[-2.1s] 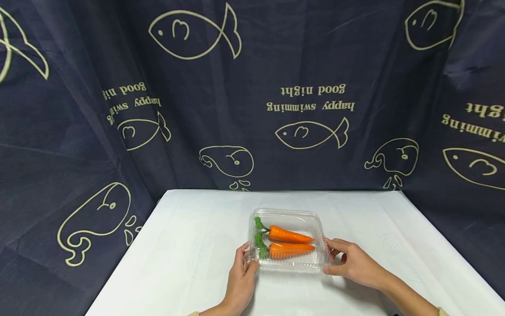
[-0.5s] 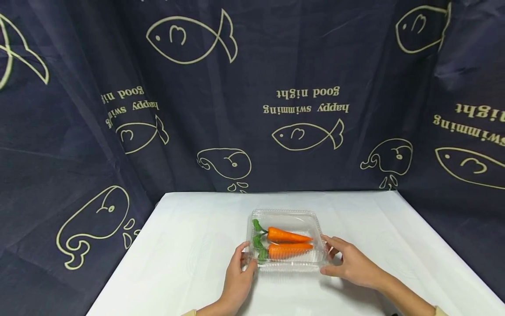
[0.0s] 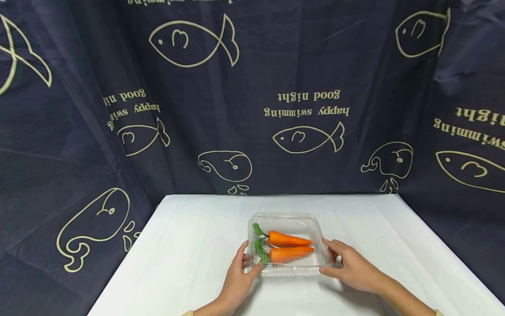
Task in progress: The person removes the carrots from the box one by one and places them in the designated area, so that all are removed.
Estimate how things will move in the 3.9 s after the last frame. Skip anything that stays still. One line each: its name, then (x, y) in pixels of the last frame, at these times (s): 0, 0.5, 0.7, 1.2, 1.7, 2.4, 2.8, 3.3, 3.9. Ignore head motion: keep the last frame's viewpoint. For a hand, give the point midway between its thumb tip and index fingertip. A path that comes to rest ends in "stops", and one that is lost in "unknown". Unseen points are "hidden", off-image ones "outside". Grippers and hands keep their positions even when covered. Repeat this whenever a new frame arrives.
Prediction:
right hand: (321, 254) (321, 254) (321, 254) (322, 253) (322, 250) (322, 254) (324, 248) (327, 234) (324, 218)

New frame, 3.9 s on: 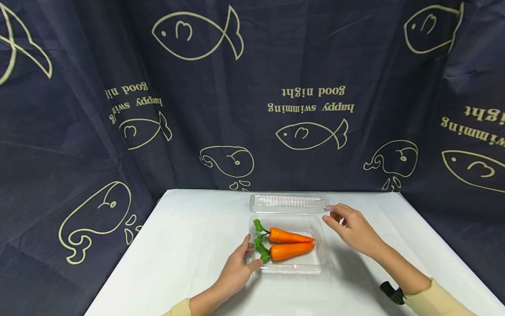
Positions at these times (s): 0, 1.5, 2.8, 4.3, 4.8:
right hand: (326, 216) (323, 192) (318, 188) (315, 197) (314, 202)

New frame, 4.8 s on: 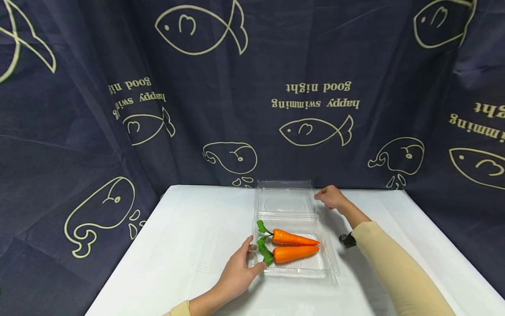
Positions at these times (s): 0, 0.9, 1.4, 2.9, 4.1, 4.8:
right hand: (317, 200) (315, 204) (321, 199) (300, 221) (298, 241) (293, 243)

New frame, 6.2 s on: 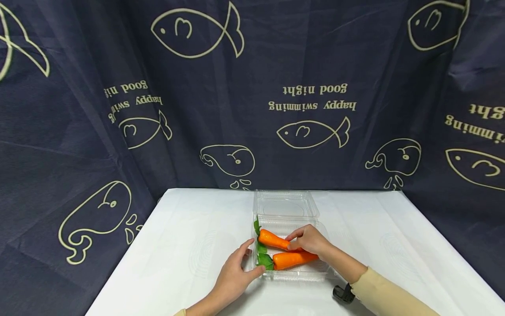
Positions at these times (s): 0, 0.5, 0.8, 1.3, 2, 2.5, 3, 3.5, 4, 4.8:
orange carrot with green leaves: (277, 242) (277, 241) (276, 241) (276, 240) (277, 239) (276, 236) (278, 230) (285, 224) (299, 215) (324, 206)
right hand: (288, 247) (288, 247) (287, 247) (288, 247) (288, 246) (288, 244) (291, 238) (298, 232) (310, 224) (335, 216)

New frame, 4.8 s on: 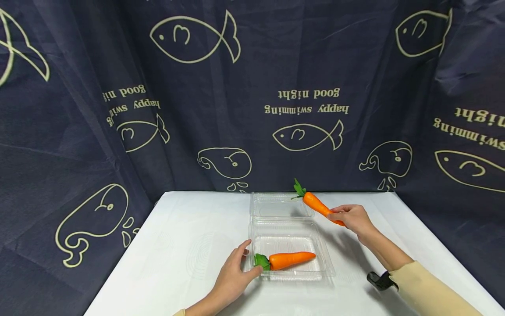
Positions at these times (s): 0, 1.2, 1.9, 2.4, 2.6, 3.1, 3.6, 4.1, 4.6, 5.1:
orange carrot with green leaves: (319, 206) (354, 208) (364, 209) (369, 211) (370, 214) stops
right hand: (330, 216) (365, 220) (375, 222) (381, 224) (383, 226) stops

